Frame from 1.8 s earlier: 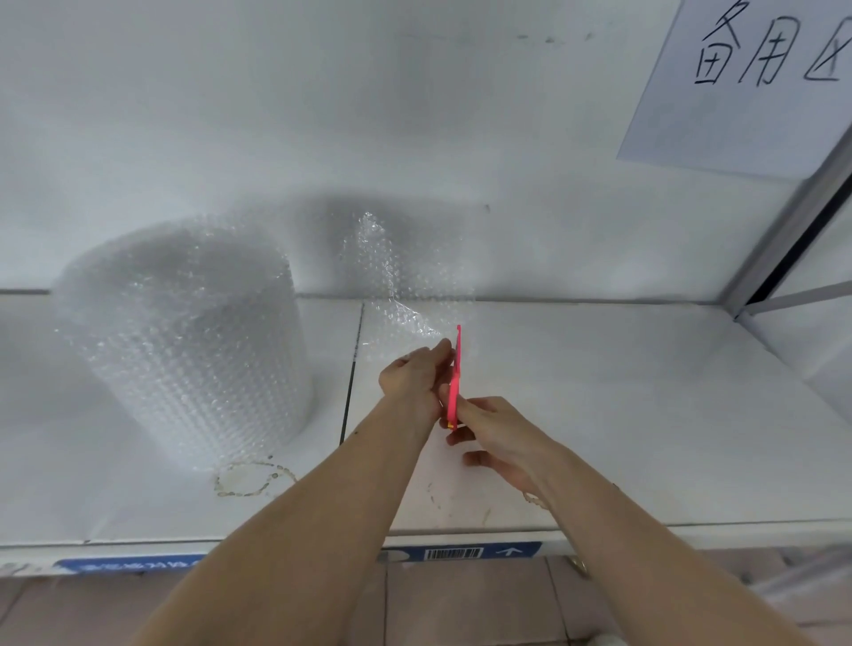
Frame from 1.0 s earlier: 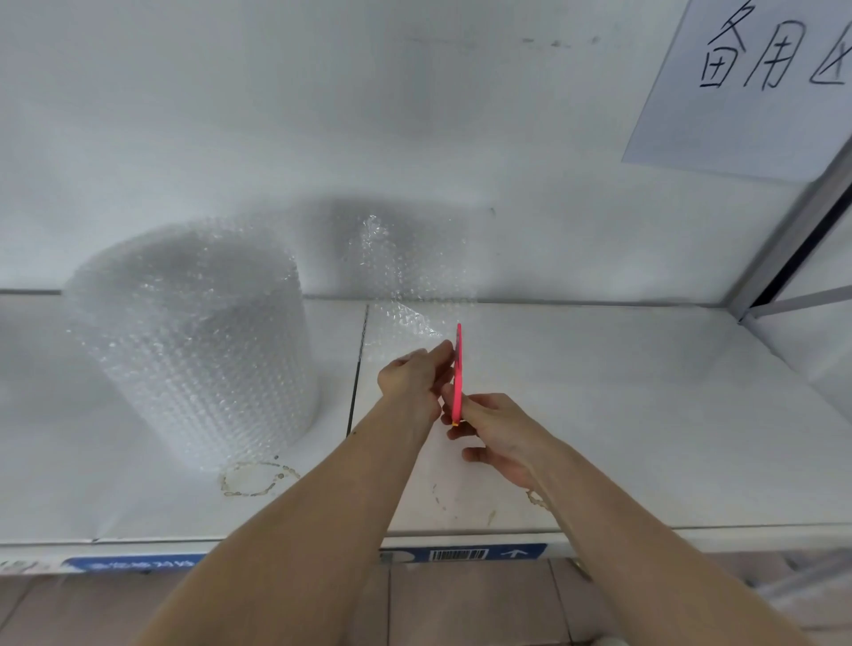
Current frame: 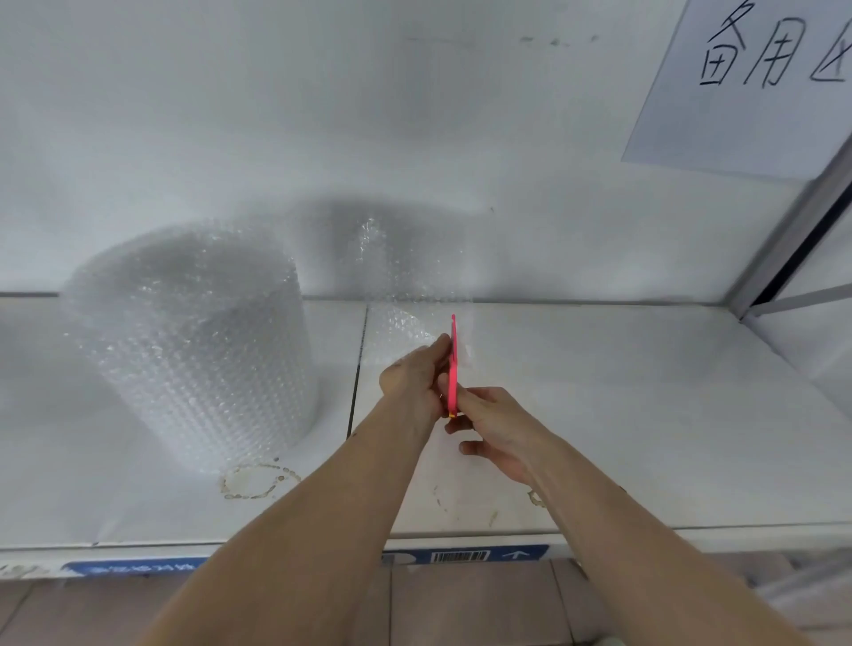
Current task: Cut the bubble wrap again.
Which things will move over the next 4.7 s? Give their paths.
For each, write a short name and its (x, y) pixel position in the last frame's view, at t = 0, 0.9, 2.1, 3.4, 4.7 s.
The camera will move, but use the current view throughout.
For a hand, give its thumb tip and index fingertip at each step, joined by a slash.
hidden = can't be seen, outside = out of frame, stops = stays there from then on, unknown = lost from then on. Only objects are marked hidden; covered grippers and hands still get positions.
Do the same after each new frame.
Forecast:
pink scissors: (453, 368) (448, 366) (450, 348) (442, 352) (440, 352)
left hand: (456, 340)/(448, 348) (445, 327)/(443, 340) (447, 331)/(439, 344) (441, 327)/(439, 337) (437, 325)/(436, 338)
right hand: (437, 370)/(434, 410) (432, 370)/(427, 407) (432, 346)/(427, 387) (425, 348)/(412, 385) (421, 353)/(414, 388)

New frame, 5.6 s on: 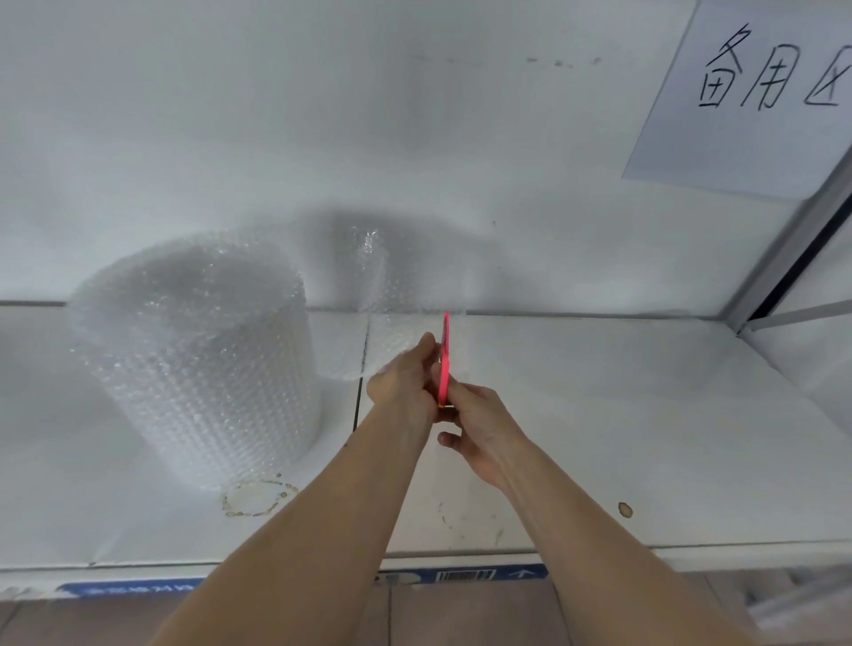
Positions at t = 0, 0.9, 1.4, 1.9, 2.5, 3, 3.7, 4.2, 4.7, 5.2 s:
pink scissors: (445, 362) (444, 350) (442, 345) (446, 339) (447, 331) (452, 328) (459, 320) (463, 318) (467, 314) (468, 312)
left hand: (441, 338)/(439, 349) (437, 335)/(434, 351) (434, 335)/(430, 355) (436, 338)/(431, 356) (438, 342)/(433, 354) (437, 347)/(430, 357) (438, 353)/(431, 358) (440, 356)/(431, 361) stops
right hand: (425, 362)/(419, 396) (426, 355)/(419, 387) (425, 348)/(424, 383) (427, 338)/(422, 375) (431, 337)/(430, 370) (435, 328)/(430, 362) (443, 322)/(441, 352) (445, 319)/(445, 346) (449, 312)/(451, 342) (449, 308)/(453, 337)

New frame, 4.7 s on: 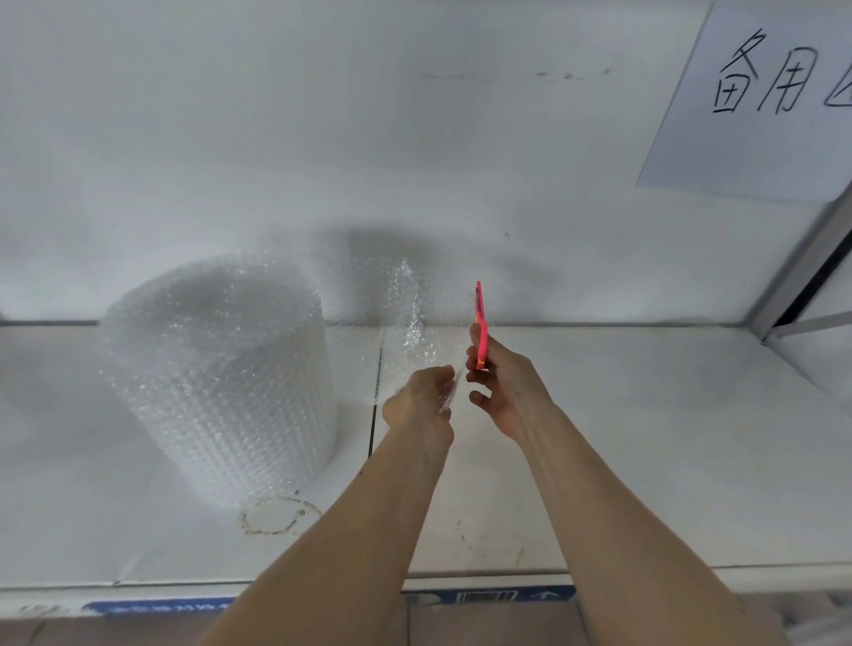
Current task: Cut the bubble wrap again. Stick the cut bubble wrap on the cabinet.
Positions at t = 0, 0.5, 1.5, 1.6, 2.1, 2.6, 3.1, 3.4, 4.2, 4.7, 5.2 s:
pink scissors: (482, 329) (483, 328) (560, 394) (564, 395) (587, 430) (573, 448) stops
small clear bubble wrap strip: hidden hidden (502, 404) (515, 416) (520, 429) (521, 395) (533, 403) (535, 403) (540, 393) (535, 411) (538, 397)
left hand: (456, 373)/(446, 376) (456, 377)/(448, 376) (518, 413)/(493, 394) (532, 422)/(509, 408) (506, 433)/(508, 428) (524, 403)/(523, 374) (540, 391)/(518, 373) (543, 402)/(539, 352) (540, 392)/(536, 390) (541, 394)/(522, 389) (533, 406)/(521, 402)
right hand: (463, 327)/(467, 357) (463, 323)/(469, 352) (548, 394)/(562, 429) (551, 394)/(562, 425) (587, 445)/(615, 447) (568, 471)/(567, 452) (547, 365)/(536, 378) (534, 361)/(529, 375) (544, 355)/(539, 376) (537, 372)/(556, 368) (542, 378)/(553, 366)

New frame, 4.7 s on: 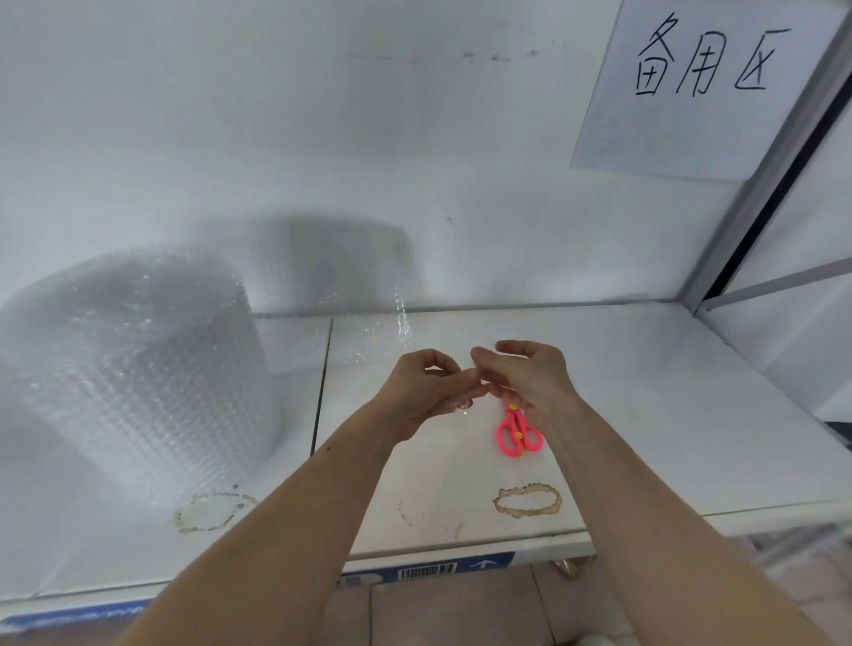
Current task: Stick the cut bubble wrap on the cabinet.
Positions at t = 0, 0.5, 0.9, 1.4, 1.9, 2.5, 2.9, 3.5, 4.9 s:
small clear bubble wrap strip: (473, 390) (475, 376) (476, 372) (540, 370) (641, 324) (644, 306) (641, 313) (639, 308) hidden
left hand: (476, 373)/(459, 370) (469, 385)/(459, 382) (466, 381)/(447, 370) (525, 379)/(502, 367) (633, 323)/(603, 314) (628, 308)/(612, 292) (619, 309)/(624, 307) (608, 299)/(611, 298) (367, 369)/(360, 352)
right hand: (473, 352)/(493, 347) (479, 357)/(490, 346) (491, 349)/(491, 347) (568, 347)/(562, 354) (657, 313)/(670, 314) (664, 304)/(669, 300) (661, 311)/(659, 305) (671, 297)/(671, 308) (406, 343)/(435, 317)

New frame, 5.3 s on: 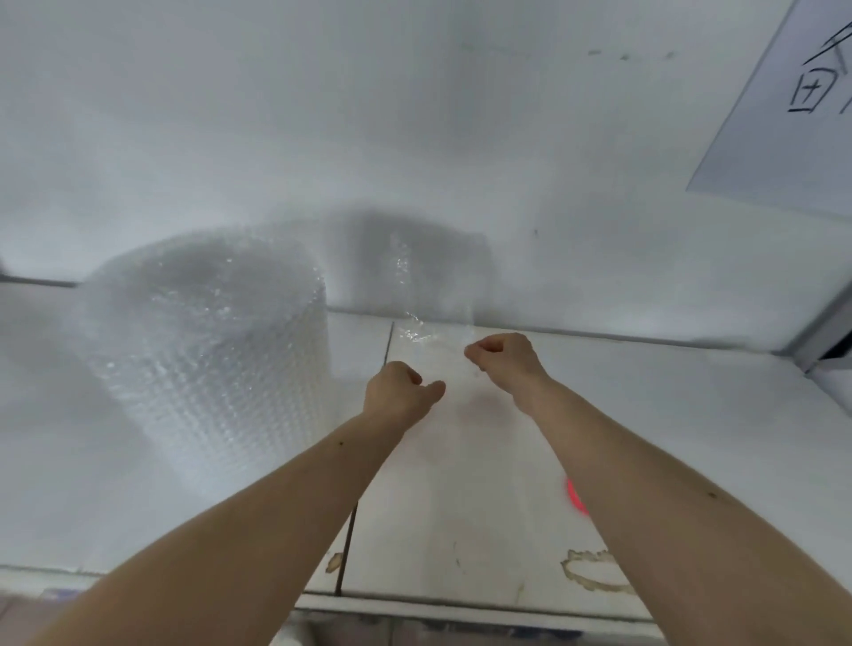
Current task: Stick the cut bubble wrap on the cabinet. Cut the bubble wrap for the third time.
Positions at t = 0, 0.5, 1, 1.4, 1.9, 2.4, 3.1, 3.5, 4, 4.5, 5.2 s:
pink scissors: (575, 494) (575, 494) (585, 464) (578, 465) (534, 403) (489, 422) (483, 403) stops
bubble wrap roll with loose end: (220, 360) (206, 379) (216, 376) (215, 374) (208, 373) (212, 370) (220, 366) stops
left hand: (441, 386)/(423, 389) (445, 382)/(436, 382) (459, 378)/(458, 381) (465, 374)/(459, 378) (462, 363)/(462, 366) (465, 364)/(468, 362) (457, 375)/(460, 370) (484, 367)/(482, 376) (489, 373)/(484, 377) (486, 373)/(482, 376) (482, 367)/(481, 374)
right hand: (467, 348)/(466, 354) (493, 378)/(486, 398) (582, 505)/(604, 493) (577, 494)/(613, 492) (505, 431)/(523, 455) (461, 435)/(468, 467) (462, 407)/(461, 443) stops

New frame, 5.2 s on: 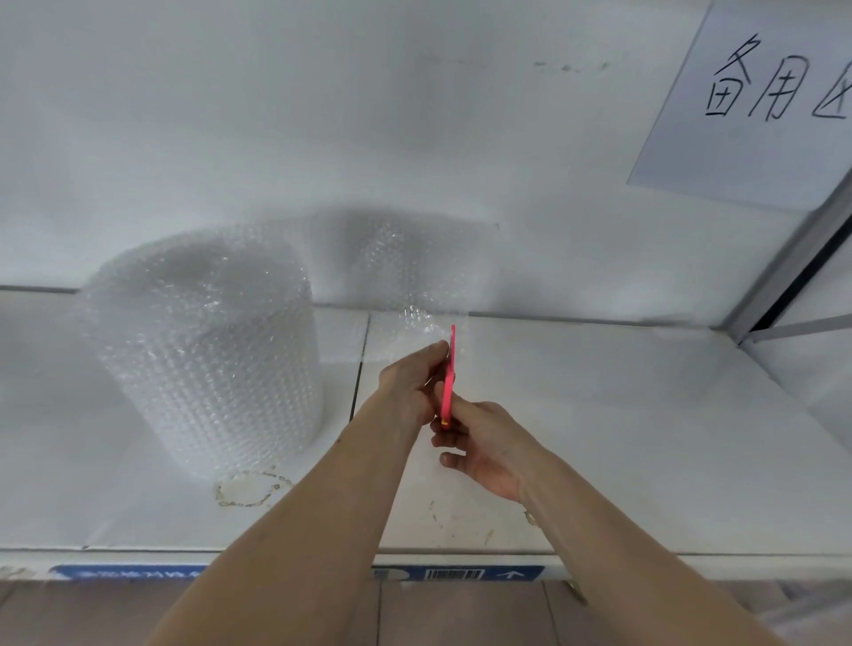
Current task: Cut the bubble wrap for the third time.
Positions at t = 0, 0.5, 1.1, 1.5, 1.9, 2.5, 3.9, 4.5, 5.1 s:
pink scissors: (449, 378) (449, 377) (454, 374) (450, 374) (450, 375) (451, 372) (444, 368) (442, 364) (441, 355)
left hand: (452, 348)/(451, 355) (453, 349)/(451, 355) (453, 346)/(452, 354) (452, 348)/(452, 355) (452, 348)/(450, 355) (452, 352)/(452, 357) (444, 344)/(440, 354) (441, 321)/(441, 343) (442, 330)/(440, 348)
right hand: (429, 382)/(431, 417) (429, 379)/(429, 415) (435, 374)/(435, 409) (430, 380)/(433, 413) (433, 377)/(435, 414) (433, 377)/(436, 411) (425, 371)/(424, 406) (424, 372)/(422, 405) (421, 361)/(417, 394)

